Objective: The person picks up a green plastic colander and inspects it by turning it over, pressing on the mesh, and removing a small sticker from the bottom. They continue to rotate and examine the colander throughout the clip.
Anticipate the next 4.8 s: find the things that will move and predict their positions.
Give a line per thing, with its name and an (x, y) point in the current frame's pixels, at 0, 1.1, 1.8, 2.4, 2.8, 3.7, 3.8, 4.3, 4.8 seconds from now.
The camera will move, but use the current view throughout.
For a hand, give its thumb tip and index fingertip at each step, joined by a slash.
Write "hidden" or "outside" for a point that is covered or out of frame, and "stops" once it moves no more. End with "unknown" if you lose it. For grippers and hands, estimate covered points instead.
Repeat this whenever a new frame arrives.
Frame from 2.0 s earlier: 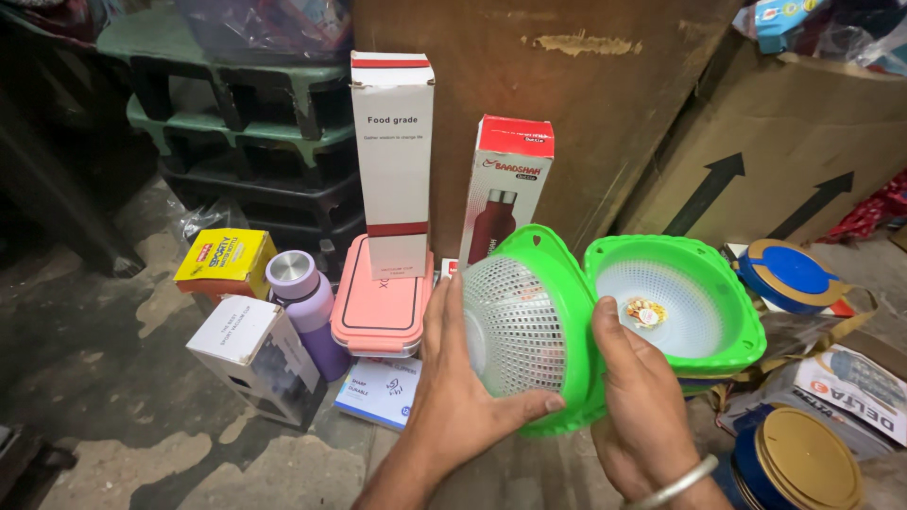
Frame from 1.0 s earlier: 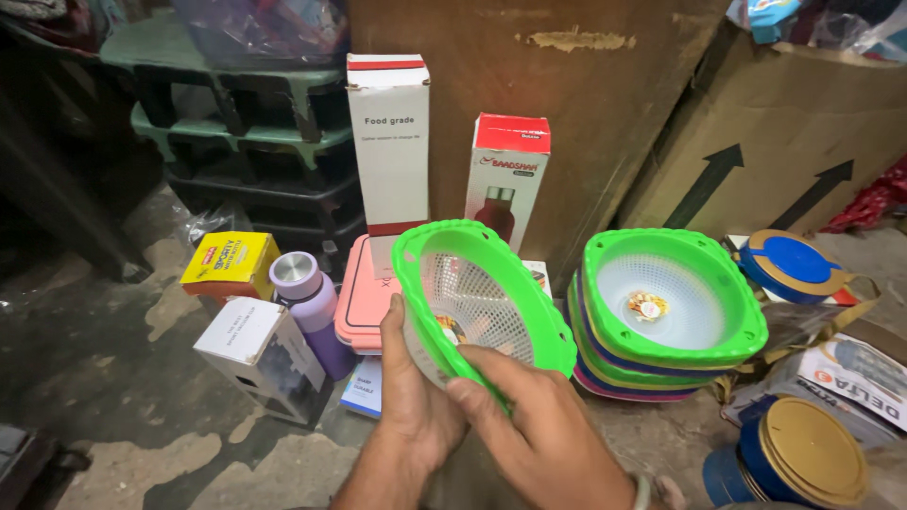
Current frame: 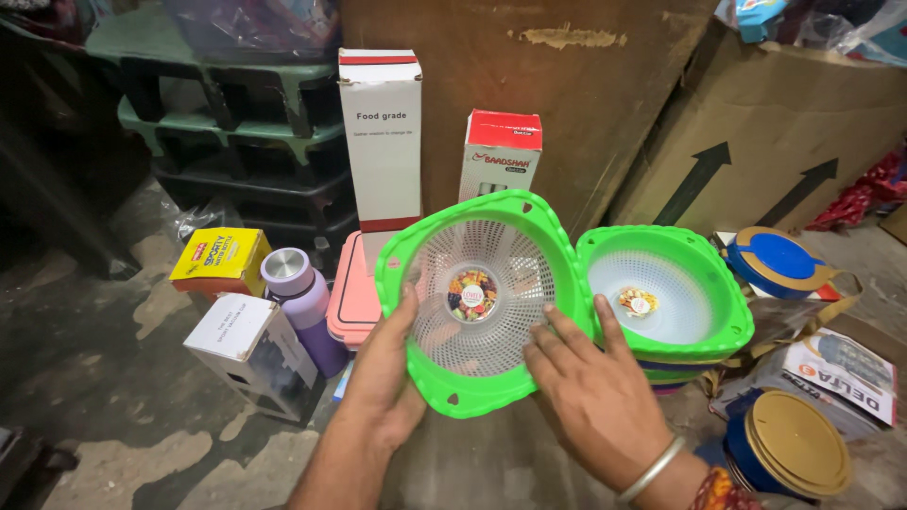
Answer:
green-rimmed plastic colander: (479, 300) (493, 323) (512, 335) (501, 331) (503, 324) (493, 315) (493, 318) (480, 369) (474, 398)
left hand: (406, 288)/(442, 278) (424, 305)/(457, 301) (450, 317)/(467, 298) (405, 295)/(447, 275) (539, 388)/(495, 313) (482, 353)/(404, 274) (420, 323)/(379, 264) (371, 300)/(419, 335) (410, 328)/(413, 367)
right hand: (550, 388)/(535, 348) (483, 434)/(461, 381) (452, 402)/(471, 332) (481, 441)/(459, 382) (538, 337)/(509, 340) (530, 347)/(514, 358) (549, 331)/(530, 348) (560, 330)/(544, 317) (511, 379)/(519, 335)

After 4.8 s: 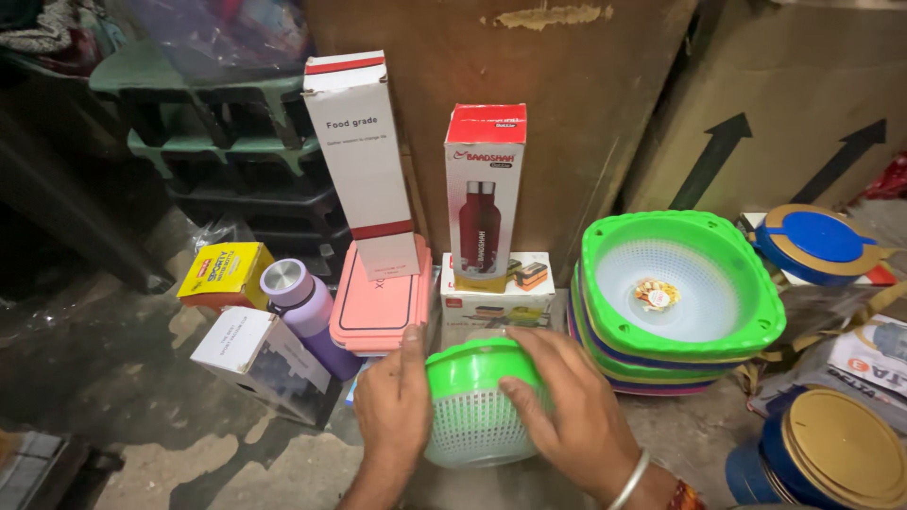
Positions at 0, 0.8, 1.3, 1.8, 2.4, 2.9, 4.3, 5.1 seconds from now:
green-rimmed plastic colander: (479, 402) (468, 386) (465, 407) (461, 351) (452, 328) (457, 370) (487, 315) (509, 355)
left hand: (412, 332)/(421, 370) (352, 329)/(394, 338) (367, 325)/(404, 335) (393, 370)/(407, 341) (388, 349)/(386, 323) (391, 360)/(400, 330) (455, 365)/(428, 310) (483, 423)/(452, 367)
right hand: (513, 383)/(521, 336) (556, 350)/(540, 344) (500, 424)/(501, 413) (493, 438)/(454, 416) (495, 442)/(478, 428) (515, 457)/(486, 439) (517, 421)/(492, 406) (510, 458)/(493, 439)

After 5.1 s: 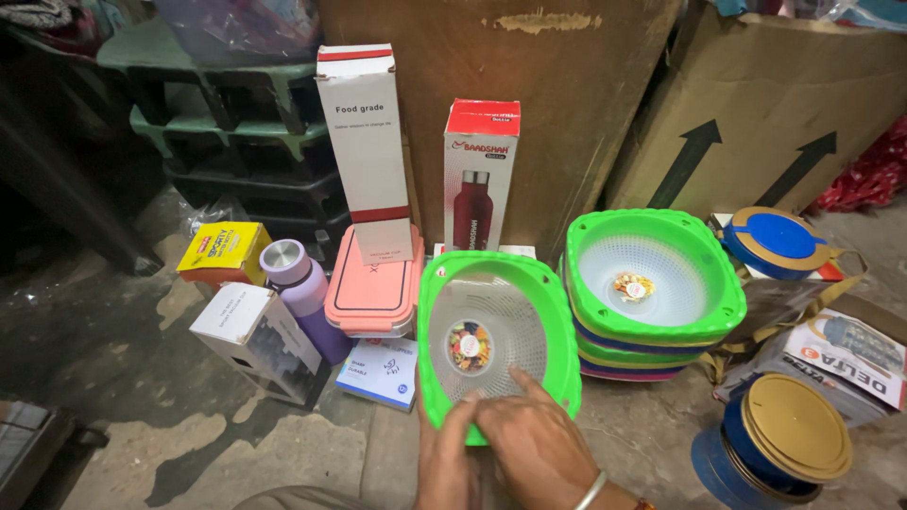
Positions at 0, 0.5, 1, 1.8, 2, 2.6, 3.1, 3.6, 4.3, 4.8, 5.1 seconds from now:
green-rimmed plastic colander: (495, 340) (487, 341) (490, 335) (487, 354) (479, 372) (499, 388) (483, 384) (476, 384) (481, 393) (477, 375) (475, 375)
left hand: (468, 402)/(440, 351) (462, 378)/(442, 342) (452, 378)/(438, 334) (411, 367)/(439, 347) (382, 359)/(435, 356) (405, 380)/(452, 364) (399, 345)/(437, 348) (448, 393)/(439, 367) (435, 398)/(428, 372) (434, 392)/(403, 378) (418, 385)/(388, 372)
right hand: (493, 436)/(477, 419) (483, 436)/(474, 427) (494, 433)/(483, 424) (478, 466)/(459, 429) (466, 500)/(474, 449) (461, 448)/(476, 385) (547, 361)/(541, 326) (545, 394)/(551, 348) (520, 453)/(517, 453) (507, 427)/(498, 418) (570, 351)/(564, 340)

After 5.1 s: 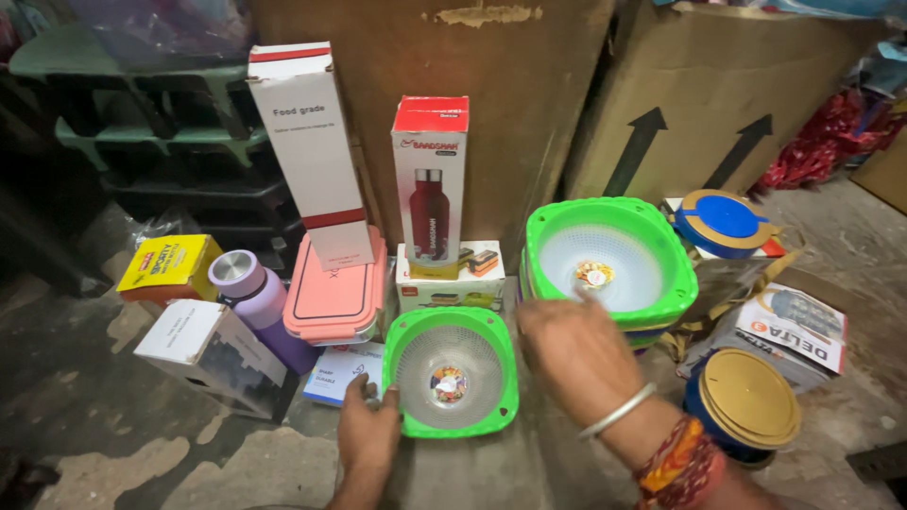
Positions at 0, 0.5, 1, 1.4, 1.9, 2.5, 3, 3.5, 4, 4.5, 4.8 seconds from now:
green-rimmed plastic colander: (609, 262) (607, 263) (609, 263) (610, 263) (613, 257) (465, 300) (407, 358) (421, 357) (434, 341) (416, 358) (418, 369)
small round fruit-print sticker: (594, 275) (594, 275) (595, 272) (596, 276) (591, 276) (459, 294) (403, 338) (420, 339) (433, 348) (425, 349) (425, 360)
left hand: (392, 387)/(361, 377) (353, 367)/(358, 360) (313, 367)/(332, 364) (316, 365)/(334, 364) (315, 365)/(334, 362) (334, 354)/(388, 346) (329, 381)/(372, 363) (337, 364)/(364, 342) (396, 392)/(404, 356) (338, 370)/(379, 352) (334, 372)/(373, 347)
right hand: (536, 343)/(530, 332) (581, 330)/(580, 320) (568, 322)/(583, 303) (601, 321)/(584, 303) (602, 318)/(592, 297) (476, 410)/(461, 379) (450, 440)/(433, 419) (425, 465)/(410, 436) (400, 458)/(406, 414) (433, 445)/(431, 423) (442, 466)/(432, 445)

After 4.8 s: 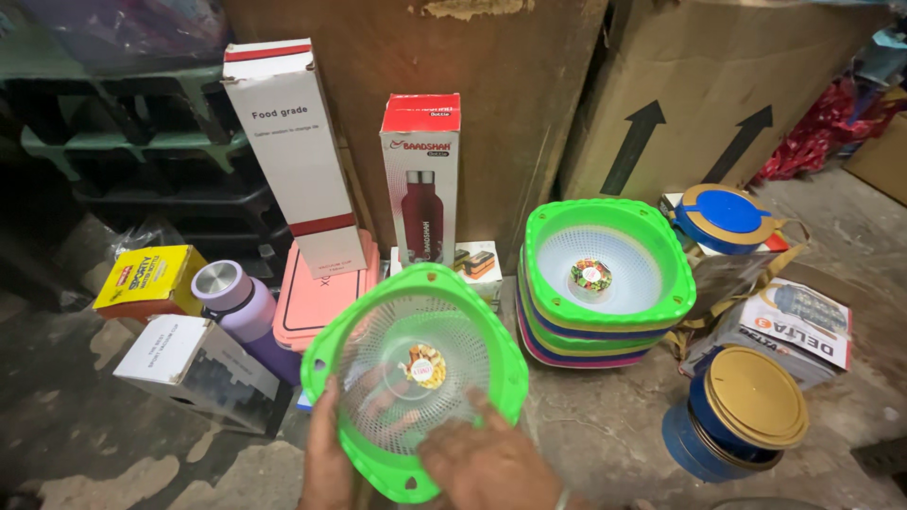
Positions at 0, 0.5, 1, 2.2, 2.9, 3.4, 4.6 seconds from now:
green-rimmed plastic colander: (415, 377) (441, 345) (413, 352) (460, 383) (467, 375) (474, 384) (472, 381)
small round fruit-print sticker: (422, 367) (448, 361) (420, 357) (442, 385) (445, 376) (454, 385) (456, 387)
left hand: (328, 383)/(368, 354) (403, 413)/(414, 377) (338, 383)/(362, 353) (384, 391)/(412, 373) (388, 383)/(414, 364) (403, 388)/(419, 349) (402, 382)/(423, 349)
right hand: (443, 475)/(433, 453) (448, 436)/(439, 417) (463, 433)/(459, 412) (425, 457)/(422, 417) (437, 438)/(436, 383) (472, 373)/(471, 364) (470, 365)/(475, 354)

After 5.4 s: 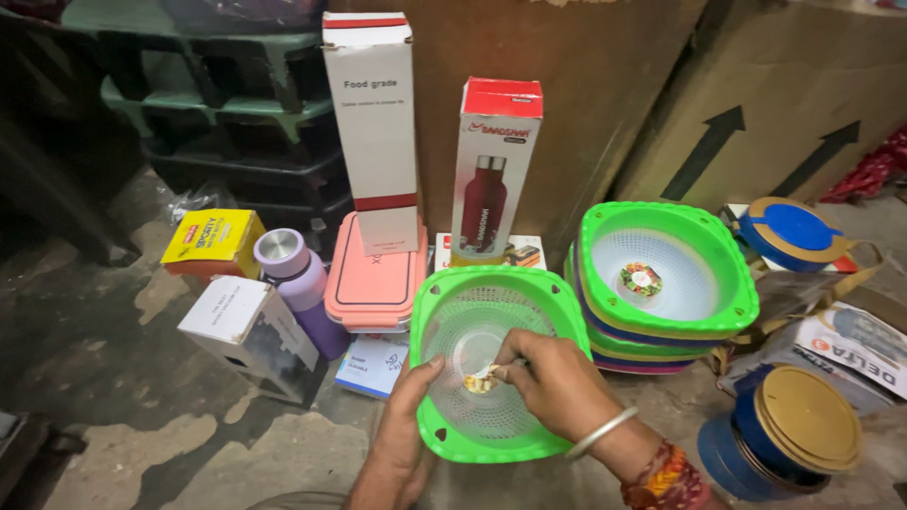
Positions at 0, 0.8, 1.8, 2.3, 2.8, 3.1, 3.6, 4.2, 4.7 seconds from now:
green-rimmed plastic colander: (499, 364) (509, 372) (481, 352) (496, 360) (486, 352) (476, 345) stops
small round fruit-print sticker: (482, 380) hidden hidden hidden (535, 361) (579, 408) stops
left hand: (433, 363)/(449, 337) (440, 366)/(458, 334) (416, 362)/(432, 337) (429, 371)/(438, 331) (423, 365)/(432, 329) (407, 357)/(426, 330) stops
right hand: (501, 375)/(507, 367) (496, 379)/(494, 382) (561, 369)/(560, 330) (480, 382)/(493, 382) (537, 377)/(538, 367) (614, 336)/(621, 334) (579, 354)/(609, 347) (599, 345)/(616, 349) (603, 341)/(620, 326)

